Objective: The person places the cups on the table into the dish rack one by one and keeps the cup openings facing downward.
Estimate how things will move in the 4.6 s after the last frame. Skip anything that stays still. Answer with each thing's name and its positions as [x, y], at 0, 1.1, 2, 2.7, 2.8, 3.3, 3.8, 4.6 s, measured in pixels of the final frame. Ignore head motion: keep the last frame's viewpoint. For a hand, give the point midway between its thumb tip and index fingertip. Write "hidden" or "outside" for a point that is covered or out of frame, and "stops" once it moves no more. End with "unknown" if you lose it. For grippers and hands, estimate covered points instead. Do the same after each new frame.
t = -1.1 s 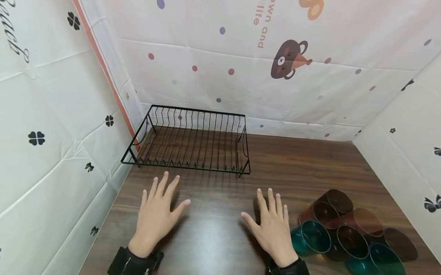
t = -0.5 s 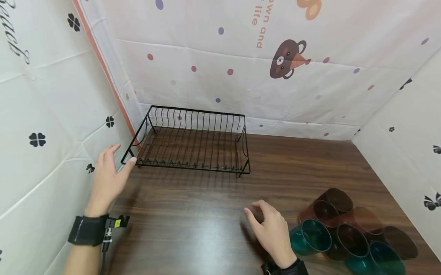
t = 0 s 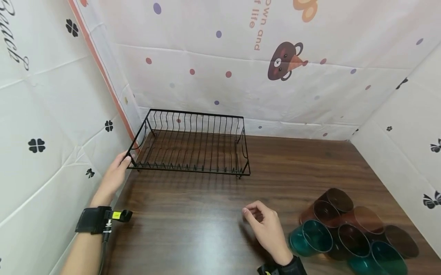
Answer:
black wire dish rack: [194, 144] [206, 146] [224, 147] [238, 150] [239, 150] [242, 151] stops
left hand: [128, 152] [142, 154] [165, 157] [179, 160] [181, 160] unknown
right hand: [245, 212] [231, 180] [255, 172] [270, 175] [272, 175] [277, 177] [278, 181] [273, 228]

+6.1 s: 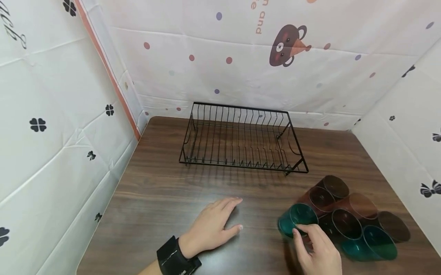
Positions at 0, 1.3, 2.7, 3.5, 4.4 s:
teal plastic cup: [298, 220] [237, 209] [234, 208] [232, 207] [231, 205]
left hand: [244, 215] [234, 214] [229, 213] [227, 211] [225, 207]
right hand: [296, 233] [240, 227] [239, 227] [246, 225] [247, 225]

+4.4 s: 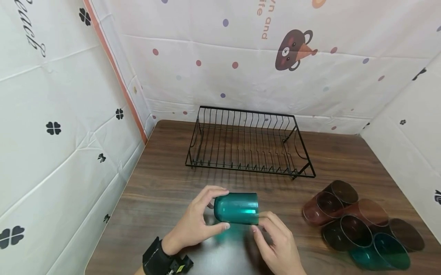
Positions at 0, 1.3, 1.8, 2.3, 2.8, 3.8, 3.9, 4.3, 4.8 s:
teal plastic cup: [236, 209] [237, 211] [237, 210] [237, 210] [239, 210] [238, 207] [236, 205] [231, 194] [224, 177]
left hand: [230, 210] [230, 211] [233, 209] [239, 209] [246, 210] [245, 208] [244, 205] [238, 193] [229, 175]
right hand: [252, 229] [253, 217] [250, 217] [245, 218] [242, 220] [264, 215] [278, 213] [316, 212] [325, 210]

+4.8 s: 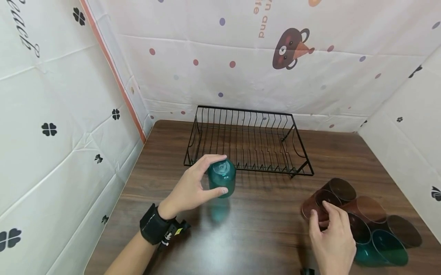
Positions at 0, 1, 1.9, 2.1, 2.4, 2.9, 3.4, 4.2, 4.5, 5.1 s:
teal plastic cup: [222, 177] [214, 155] [208, 135] [208, 132] [207, 127] [206, 124] stops
left hand: [228, 175] [219, 151] [213, 128] [212, 124] [213, 119] [212, 116] [212, 116] [211, 114] [210, 115] [212, 118]

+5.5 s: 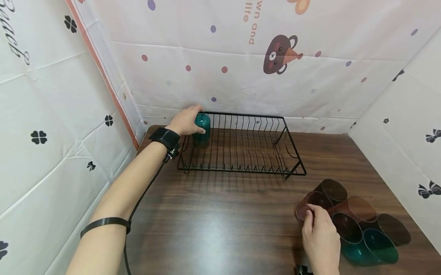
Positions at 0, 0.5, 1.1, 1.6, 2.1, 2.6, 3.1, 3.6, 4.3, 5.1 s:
pink plastic cup: [313, 206] [313, 206] [307, 207] [286, 204] [262, 204] [251, 205] [240, 207] [229, 209] [225, 211] [226, 206]
left hand: [205, 120] [204, 114] [208, 123] [215, 139] [223, 166] [224, 192] [229, 206] [231, 212] [230, 219] [231, 213]
right hand: [313, 211] [312, 211] [306, 211] [283, 210] [257, 214] [245, 216] [237, 220] [228, 226] [223, 228] [231, 209]

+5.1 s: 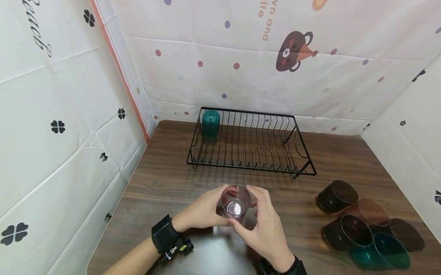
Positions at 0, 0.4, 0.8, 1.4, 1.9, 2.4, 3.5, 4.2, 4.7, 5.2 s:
left hand: [239, 210] [240, 207] [240, 208] [239, 207] [237, 207] [234, 203] [230, 199] [226, 197] [225, 196] [222, 195]
right hand: [240, 206] [240, 201] [239, 199] [237, 197] [238, 197] [242, 198] [250, 197] [247, 200] [246, 202] [243, 205]

